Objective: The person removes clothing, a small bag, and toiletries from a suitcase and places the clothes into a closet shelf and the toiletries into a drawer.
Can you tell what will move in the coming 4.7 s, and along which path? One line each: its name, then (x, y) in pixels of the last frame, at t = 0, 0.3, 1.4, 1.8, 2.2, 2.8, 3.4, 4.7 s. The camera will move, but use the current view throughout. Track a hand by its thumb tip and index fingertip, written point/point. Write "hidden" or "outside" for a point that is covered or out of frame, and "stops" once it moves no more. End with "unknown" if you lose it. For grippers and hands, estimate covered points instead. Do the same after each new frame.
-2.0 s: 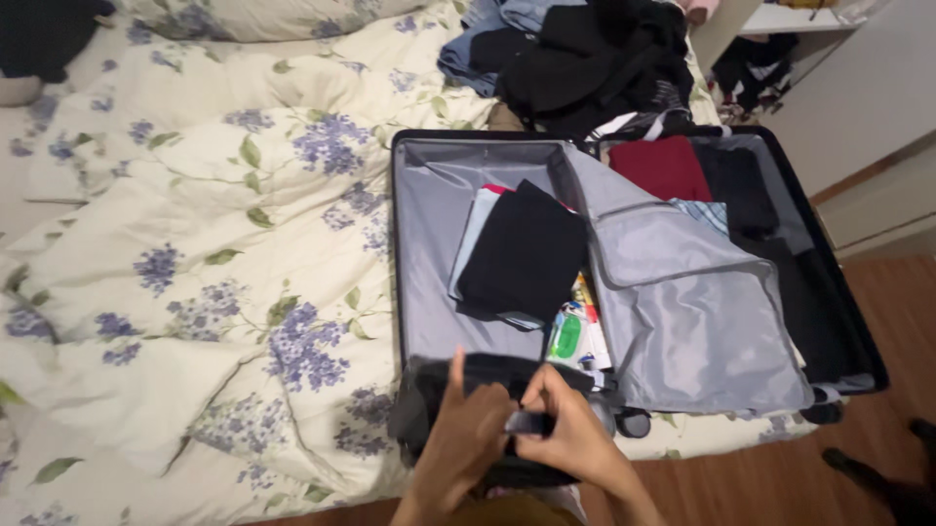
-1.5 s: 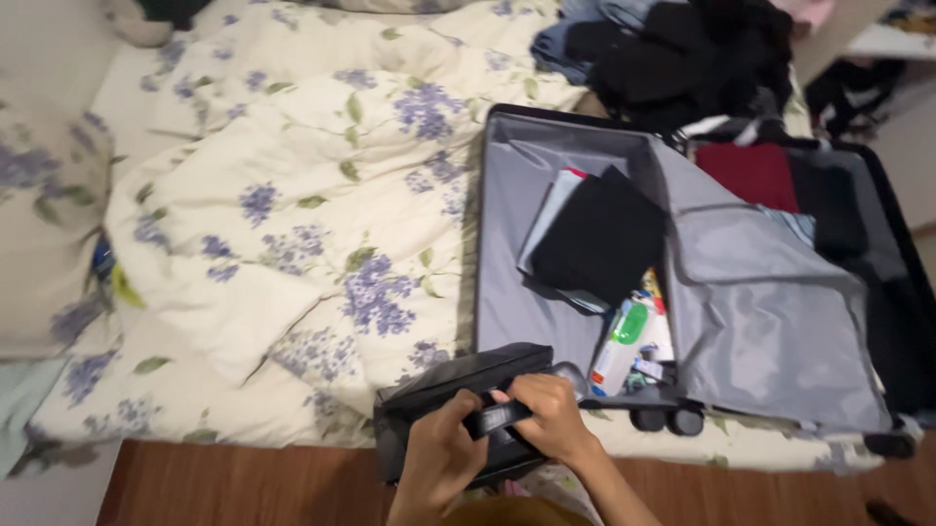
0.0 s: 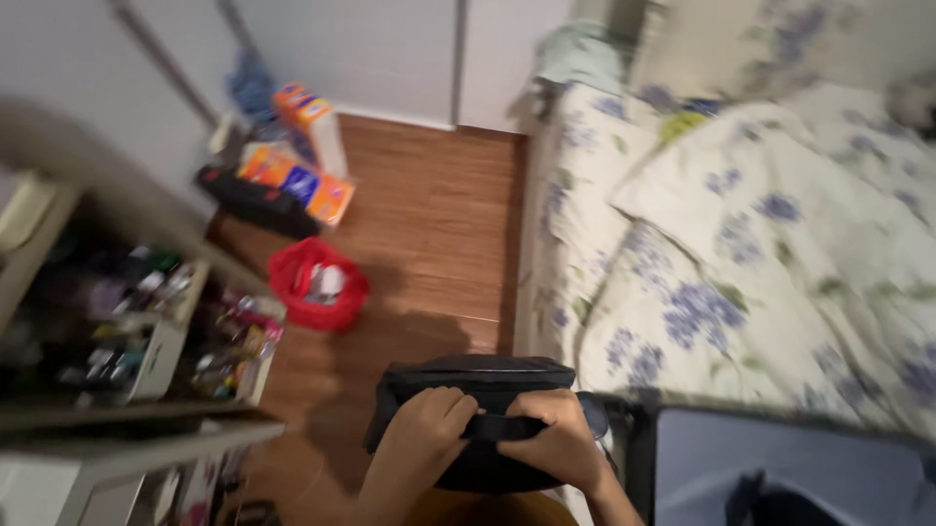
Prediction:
black leather toiletry bag: (475, 421) (373, 509) outside outside outside outside outside hidden
left hand: (472, 428)/(469, 419) (390, 505)/(388, 484) (218, 476)/(233, 477) (51, 500)/(65, 462) outside outside outside outside
right hand: (503, 440)/(515, 427) (426, 501)/(431, 477) outside outside outside outside outside outside

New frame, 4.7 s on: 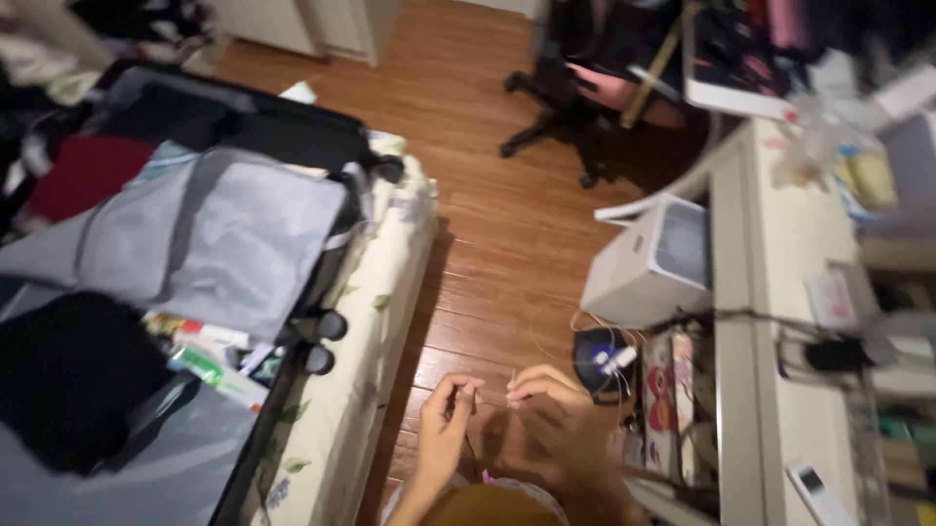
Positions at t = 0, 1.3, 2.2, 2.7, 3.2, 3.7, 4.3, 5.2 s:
green and white toothbrush pack: (216, 376) (216, 376) (216, 376) (201, 381) (171, 371) (204, 367) (269, 368) (369, 427)
left hand: (472, 388)/(480, 385) (226, 321)/(221, 317) (109, 409)/(92, 406) (122, 407)/(115, 401) (84, 407)/(68, 404) (143, 407)/(151, 390) (230, 402)/(240, 386) (372, 464)/(347, 463)
right hand: (504, 452)/(516, 415) (228, 288)/(216, 295) (158, 354)/(134, 348) (160, 367)/(138, 352) (137, 343)/(119, 323) (128, 326)/(107, 298) (238, 336)/(218, 337) (357, 414)/(350, 416)

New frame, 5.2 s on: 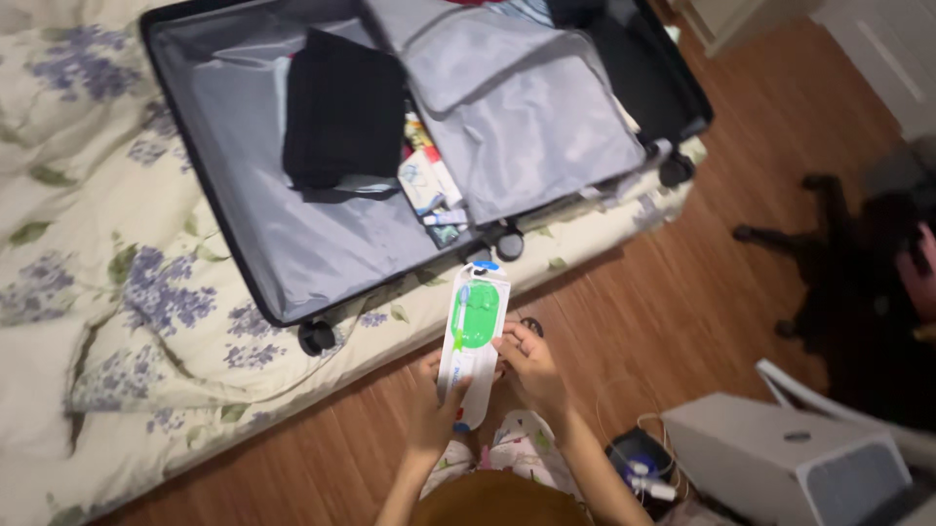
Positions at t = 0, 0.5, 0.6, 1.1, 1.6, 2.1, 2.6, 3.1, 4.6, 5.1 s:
green and white toothbrush pack: (472, 342) (558, 401) (564, 404) (573, 410) (537, 371) (516, 342) (512, 340) (515, 342) (578, 321) (580, 281)
white drawer of toiletries: hidden hidden hidden hidden hidden hidden hidden (581, 295) (581, 324) (581, 324)
left hand: (465, 378)/(447, 356) (571, 471)/(531, 411) (582, 482)/(536, 420) (588, 472)/(548, 422) (539, 409)/(518, 376) (524, 367)/(501, 346) (520, 368)/(494, 348) (520, 369)/(496, 347) (536, 364)/(529, 345) (537, 367)/(534, 348)
right hand: (497, 340)/(488, 333) (591, 414)/(579, 399) (620, 427)/(606, 405) (651, 437)/(638, 421) (564, 373)/(559, 362) (520, 328)/(520, 317) (521, 301)/(506, 305) (508, 336)/(511, 317) (578, 327)/(582, 314) (575, 288)/(585, 276)

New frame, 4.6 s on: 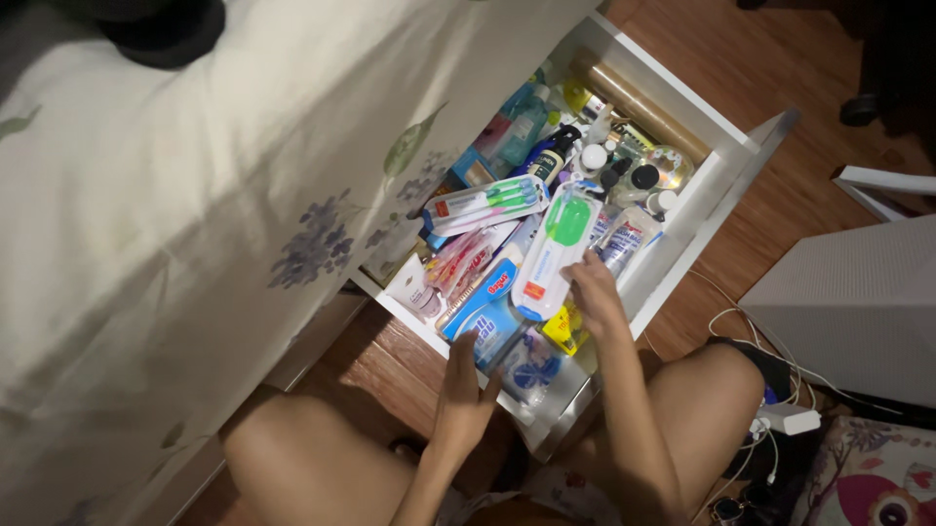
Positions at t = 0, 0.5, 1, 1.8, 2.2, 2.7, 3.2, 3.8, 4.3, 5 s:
green and white toothbrush pack: (557, 251) (539, 180) (514, 195) (514, 195) hidden hidden hidden hidden hidden hidden
white drawer of toiletries: (578, 248) (578, 248) (578, 248) (554, 248) (533, 218) (522, 164) hidden hidden hidden hidden
left hand: (498, 371)/(472, 334) (503, 376)/(483, 337) (507, 380)/(494, 342) (497, 381)/(477, 345) (474, 379)/(446, 349) (468, 383)/(437, 356) (453, 393)/(404, 358) (300, 378)/(161, 301) unknown
right hand: (564, 269)/(564, 245) (536, 205)/(548, 180) (575, 279)/(598, 244) (561, 322)/(576, 297) (517, 280)/(522, 263) (464, 237)/(486, 203) (421, 278)/(433, 218) (251, 242)/(238, 56) unknown

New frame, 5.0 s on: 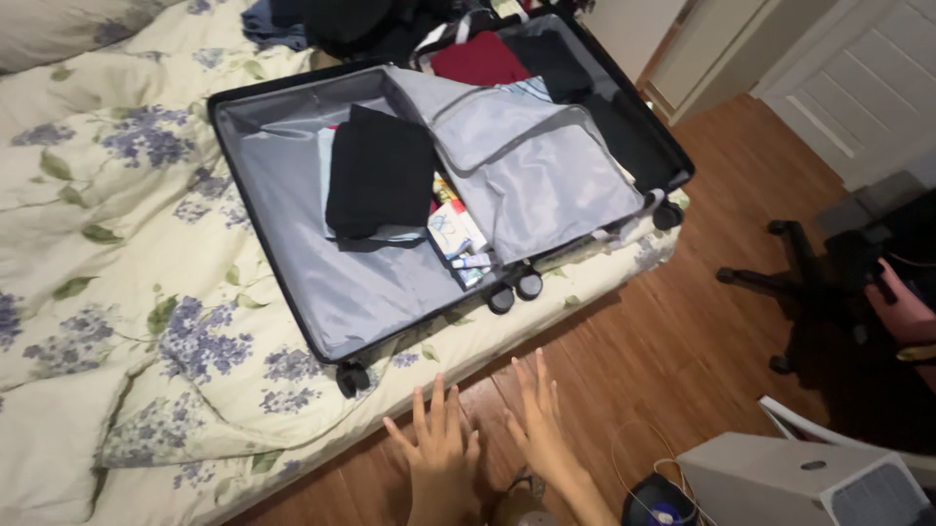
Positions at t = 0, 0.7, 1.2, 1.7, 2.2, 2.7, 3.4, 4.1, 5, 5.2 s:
small white box with blue drawing: (453, 229) (453, 229) (453, 229) (446, 234) (446, 260) (430, 297) (407, 312) (404, 324) stops
small white and blue tube: (471, 262) (471, 262) (471, 262) (471, 262) (471, 262) (471, 262) (437, 267) (410, 275) stops
left hand: (476, 435)/(451, 392) (432, 331)/(404, 307) (463, 305)/(437, 284) (452, 311)/(429, 290) (436, 311)/(413, 290) (414, 278)/(407, 278) (390, 297)/(379, 299) (386, 312)/(376, 315) (387, 314)/(377, 317) (380, 316)/(371, 319)
right hand: (508, 414)/(518, 359) (477, 287)/(469, 262) (456, 239)/(457, 205) (451, 237)/(453, 194) (453, 260)/(459, 247) (444, 289)/(436, 284) (444, 273)/(435, 265) (456, 265)/(457, 247) (454, 295)/(452, 246) (446, 291)/(445, 252)

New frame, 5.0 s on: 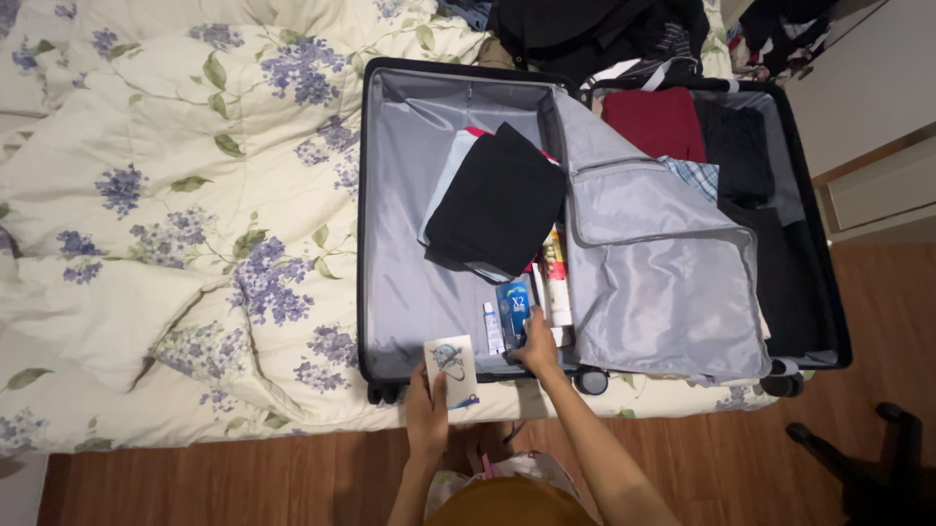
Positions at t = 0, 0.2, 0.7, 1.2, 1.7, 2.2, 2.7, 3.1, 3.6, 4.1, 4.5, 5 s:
small white box with blue drawing: (452, 371) (446, 372) (414, 376) (342, 394) (344, 432) outside outside outside outside outside outside hidden
blue toothpaste box: (513, 314) (515, 312) (488, 326) (488, 326) (488, 326) (488, 326) hidden hidden hidden hidden hidden hidden
left hand: (441, 372)/(430, 362) (434, 375)/(424, 363) (400, 389)/(390, 371) (317, 430)/(321, 410) (322, 484)/(299, 467) outside outside outside outside outside outside unknown
right hand: (511, 357)/(533, 308) (506, 352)/(524, 314) (450, 385)/(435, 381) (381, 390)/(374, 383) (338, 391)/(336, 398) (349, 510)/(354, 519) outside outside outside outside outside unknown

